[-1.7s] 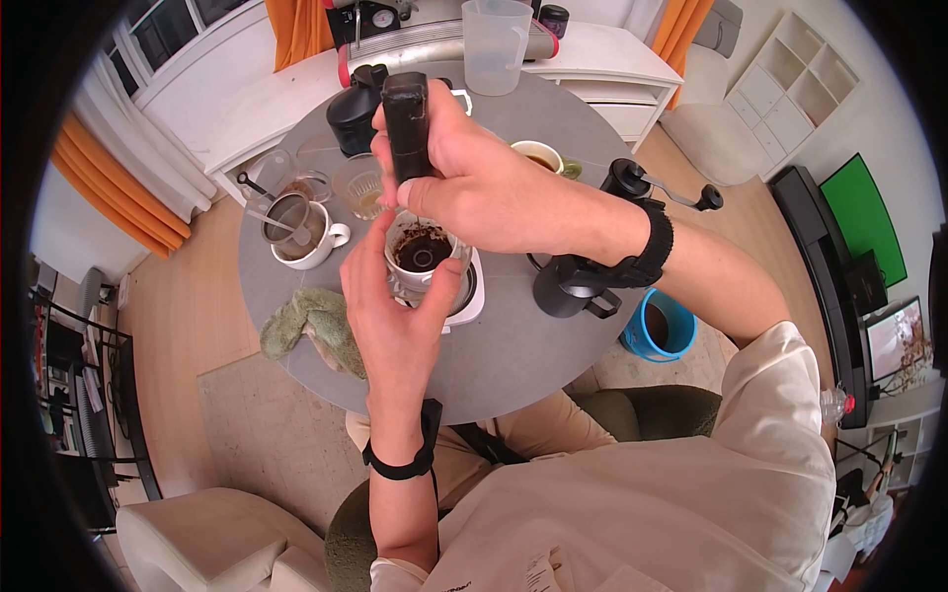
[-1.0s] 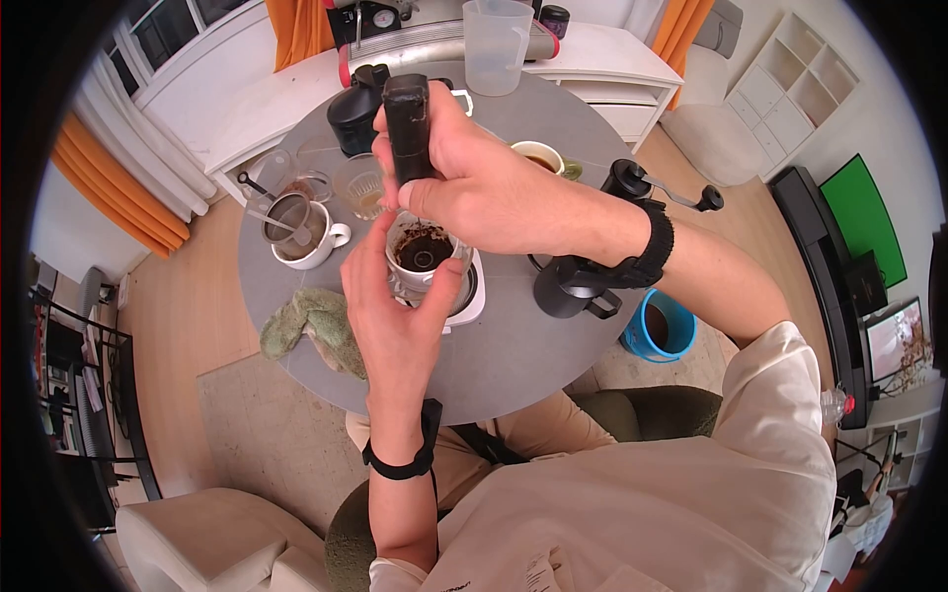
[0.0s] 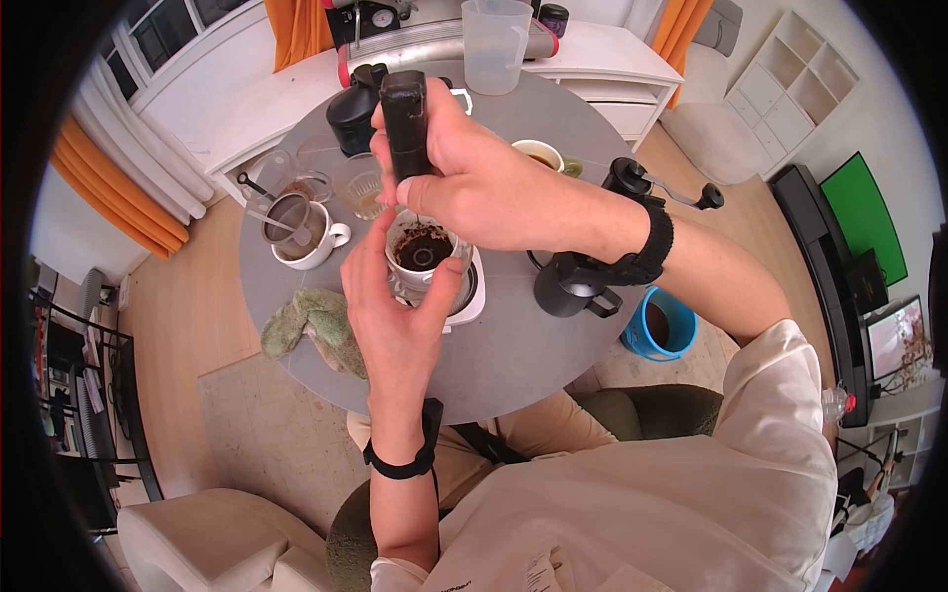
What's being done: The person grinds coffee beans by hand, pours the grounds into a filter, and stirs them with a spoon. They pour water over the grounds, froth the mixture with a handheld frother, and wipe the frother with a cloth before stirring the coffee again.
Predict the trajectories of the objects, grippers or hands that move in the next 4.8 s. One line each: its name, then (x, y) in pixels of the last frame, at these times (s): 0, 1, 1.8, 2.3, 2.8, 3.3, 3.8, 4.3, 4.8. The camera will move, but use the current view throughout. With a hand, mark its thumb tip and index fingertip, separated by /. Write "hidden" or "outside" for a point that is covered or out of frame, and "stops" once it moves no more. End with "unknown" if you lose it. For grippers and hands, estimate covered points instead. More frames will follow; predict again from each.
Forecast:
black handheld milk frother: (406, 133) (406, 134) (407, 132) (425, 124) (460, 78) (440, 120) (429, 129) (424, 128) (422, 129)
right hand: (408, 194)/(384, 134) (408, 193)/(384, 135) (407, 192)/(384, 135) (420, 179)/(393, 108) (433, 131)/(418, 54) (427, 183)/(397, 100) (416, 180)/(409, 134) stops

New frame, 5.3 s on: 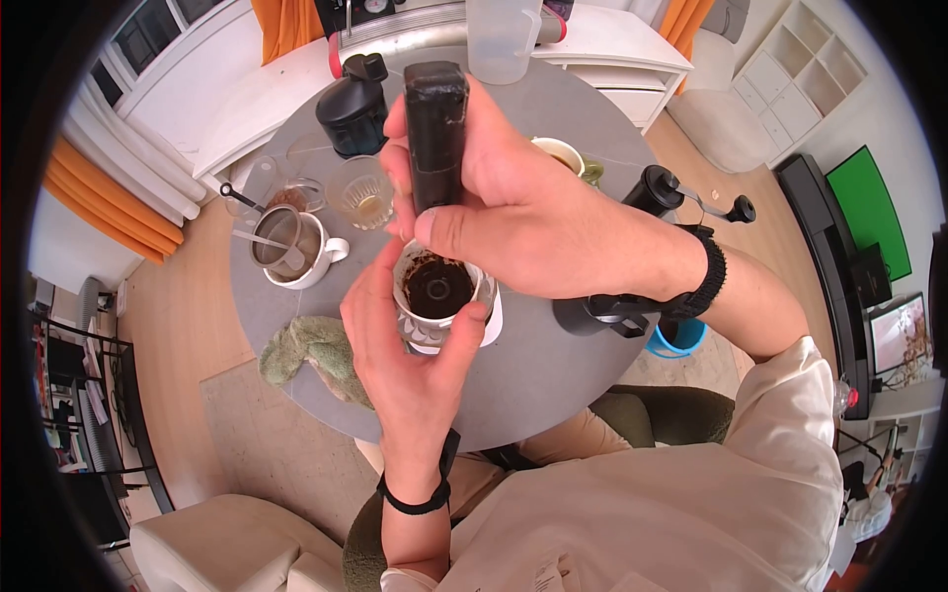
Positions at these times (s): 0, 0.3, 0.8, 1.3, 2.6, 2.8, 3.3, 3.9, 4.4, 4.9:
black handheld milk frother: (436, 147) (445, 132) (485, 94) (520, 104) (661, 18) (665, 18) (716, 46) (711, 61) (702, 67) (672, 126)
white coffee dripper with grounds: (438, 287) (438, 285) (438, 281) (438, 282) (408, 266) (404, 271) (401, 265) (404, 268) (425, 279) (436, 280)
left hand: (474, 310)/(392, 245) (473, 308)/(394, 249) (469, 304)/(394, 247) (475, 309)/(402, 250) (435, 281)/(360, 223) (422, 281)/(354, 233) (434, 284)/(354, 233) (448, 287)/(364, 236) (468, 295)/(385, 240) (396, 319)/(336, 282)
right hand: (421, 216)/(410, 146) (418, 204)/(410, 132) (449, 179)/(426, 56) (465, 173)/(459, 77) (635, 82)/outside (654, 69)/outside (686, 106)/outside (679, 98)/outside (642, 87)/(697, 5) (609, 165)/(650, 42)

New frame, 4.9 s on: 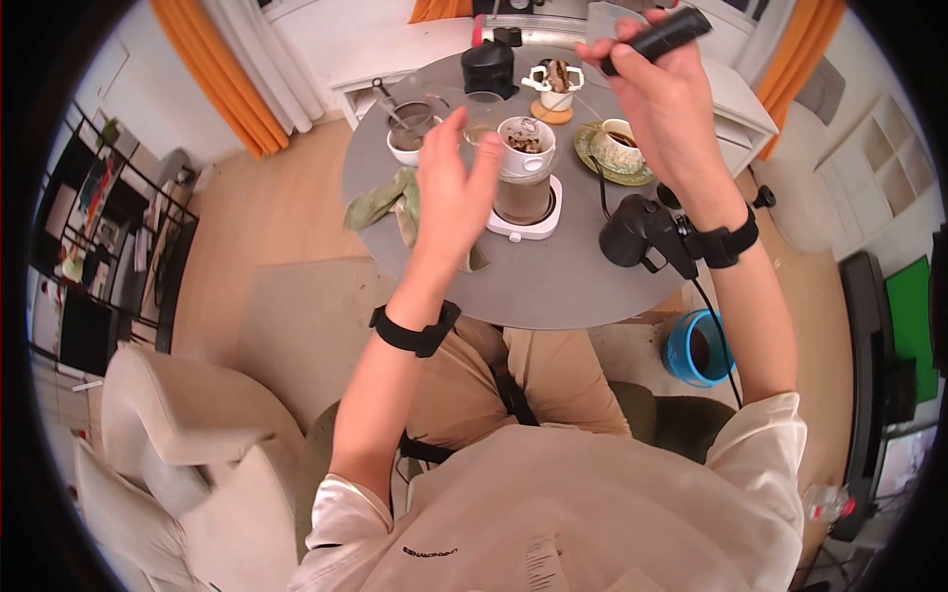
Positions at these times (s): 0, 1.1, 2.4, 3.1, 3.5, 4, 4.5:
black handheld milk frother: (652, 43) (608, 313) (469, 300) (439, 269) (458, 265) (501, 257) (512, 295)
stained green cloth: (397, 212) (397, 267) (367, 251) (336, 275) (369, 264) (387, 250) (392, 252)
left hand: (495, 142)/(462, 121) (331, 252)/(364, 208) (296, 215)/(310, 195) (303, 205)/(340, 213) (320, 197)/(358, 189) (381, 209)/(377, 227) (370, 198)/(379, 237)
right hand: (619, 49)/(643, 12) (532, 306)/(643, 264) (454, 311)/(448, 277) (417, 289)/(423, 258) (442, 281)/(447, 248) (480, 274)/(485, 259) (497, 312)/(498, 295)

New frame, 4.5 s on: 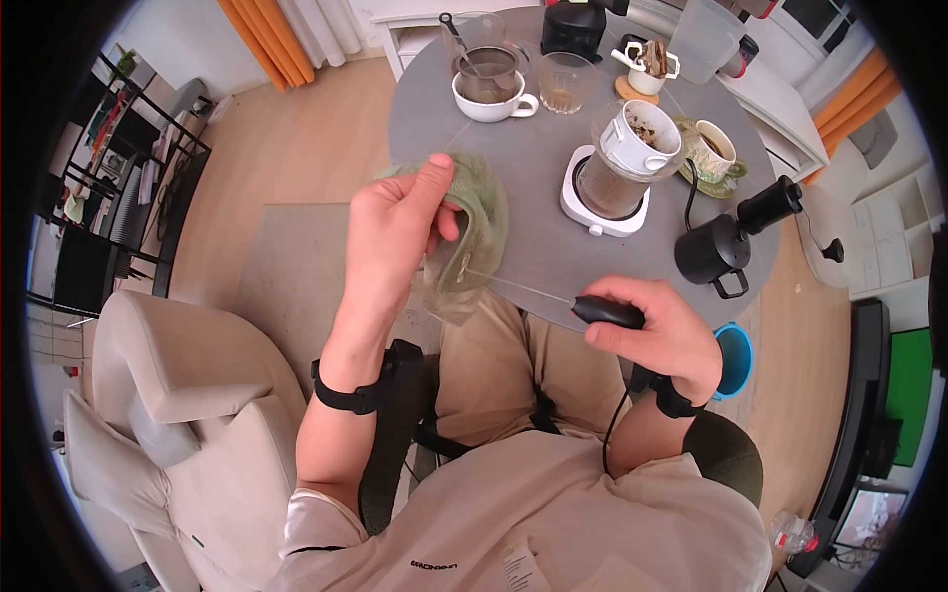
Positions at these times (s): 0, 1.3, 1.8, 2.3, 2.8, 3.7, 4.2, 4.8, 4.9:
black handheld milk frother: (604, 311) (582, 280) (600, 280) (595, 277) (585, 283) (596, 279) (589, 279) (588, 296) (598, 297)
stained green cloth: (465, 234) (495, 241) (491, 213) (464, 243) (475, 229) (461, 226) (475, 245) stops
left hand: (450, 161)/(453, 212) (448, 180)/(443, 177) (472, 185)/(454, 149) (404, 144)/(431, 177) (405, 159)/(452, 156) (405, 164)/(441, 153) (425, 169)/(460, 165) (426, 183)/(460, 166) (423, 181)/(457, 165)
right hand: (586, 330)/(585, 306) (570, 295)/(569, 276) (599, 287)/(574, 274) (581, 292)/(575, 277) (568, 300)/(562, 279) (579, 297)/(572, 266) (566, 300)/(568, 259) (602, 283)/(561, 289) (615, 280)/(566, 290)

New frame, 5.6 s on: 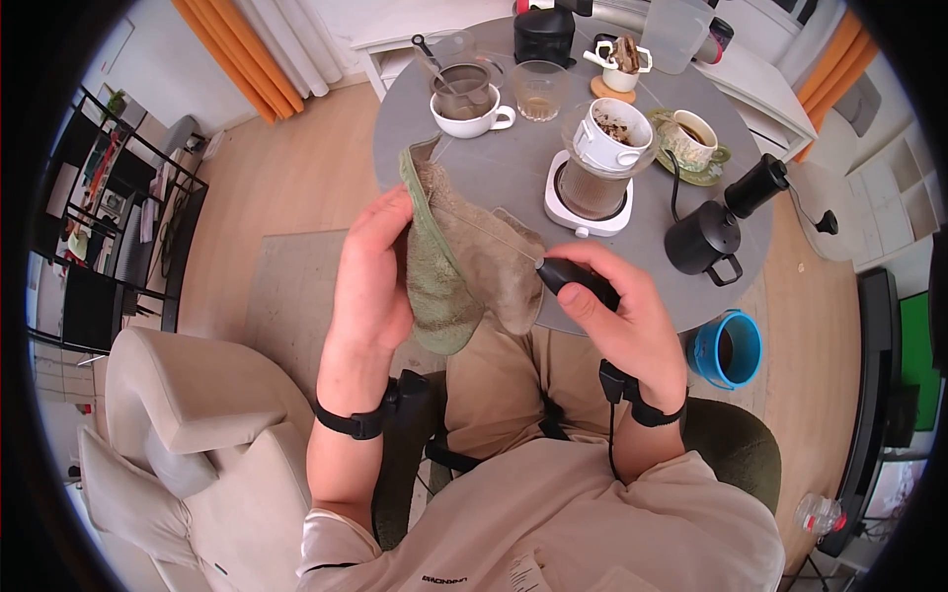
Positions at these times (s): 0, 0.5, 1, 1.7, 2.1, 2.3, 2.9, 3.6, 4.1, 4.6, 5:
black handheld milk frother: (573, 280) (569, 287) (567, 291) (577, 275) (575, 278) (574, 283) (599, 288) (576, 286) (578, 284) (601, 283) (577, 285)
stained green cloth: (462, 252) (461, 251) (460, 250) (469, 249) (472, 249) (472, 252) (467, 248) (460, 250) (477, 263) (472, 259) (465, 245)
left hand: (406, 190)/(440, 182) (409, 194)/(438, 175) (414, 199)/(437, 171) (415, 190)/(448, 182) (415, 194)/(450, 178) (416, 196)/(451, 181) (404, 190)/(442, 180) (402, 216)/(433, 183) (409, 207)/(445, 201) (400, 195)/(439, 187) (393, 200)/(437, 183)
right hand: (557, 292)/(550, 262) (571, 287)/(550, 277) (571, 289)/(548, 283) (559, 287)/(553, 258) (571, 282)/(556, 262) (578, 282)/(555, 268) (609, 274)/(566, 276) (579, 279)/(554, 276) (573, 286)/(558, 277) (601, 284)/(577, 276) (565, 290)/(554, 277)

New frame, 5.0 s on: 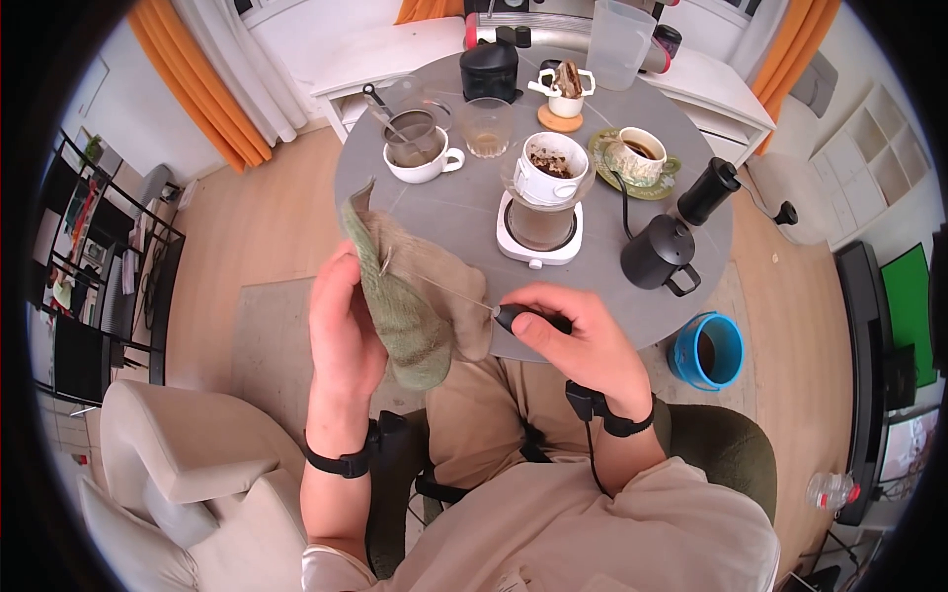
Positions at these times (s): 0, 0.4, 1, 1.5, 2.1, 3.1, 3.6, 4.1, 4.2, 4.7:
black handheld milk frother: (524, 318) (530, 329) (550, 332) (531, 318) (525, 306) (535, 295) (544, 294) (527, 310) stops
stained green cloth: (415, 293) (431, 310) (415, 302) (424, 305) (435, 301) (458, 294) (463, 301) (425, 292) (440, 293) (439, 294)
left hand: (346, 258)/(384, 238) (365, 265)/(401, 242) (343, 251)/(374, 237) (404, 266)/(403, 249) (401, 265)/(389, 252) (408, 260)/(405, 274) (431, 273)/(421, 273) (358, 252)/(389, 235) (373, 244)/(411, 223) (412, 253)/(397, 273)
right hand: (513, 325)/(503, 313) (522, 333)/(508, 320) (541, 330)/(521, 318) (517, 322)/(509, 312) (515, 305)/(517, 299) (533, 292)/(525, 293) (542, 288)/(536, 295) (516, 311)/(514, 315) (512, 315)/(512, 316) (511, 317)/(514, 310)

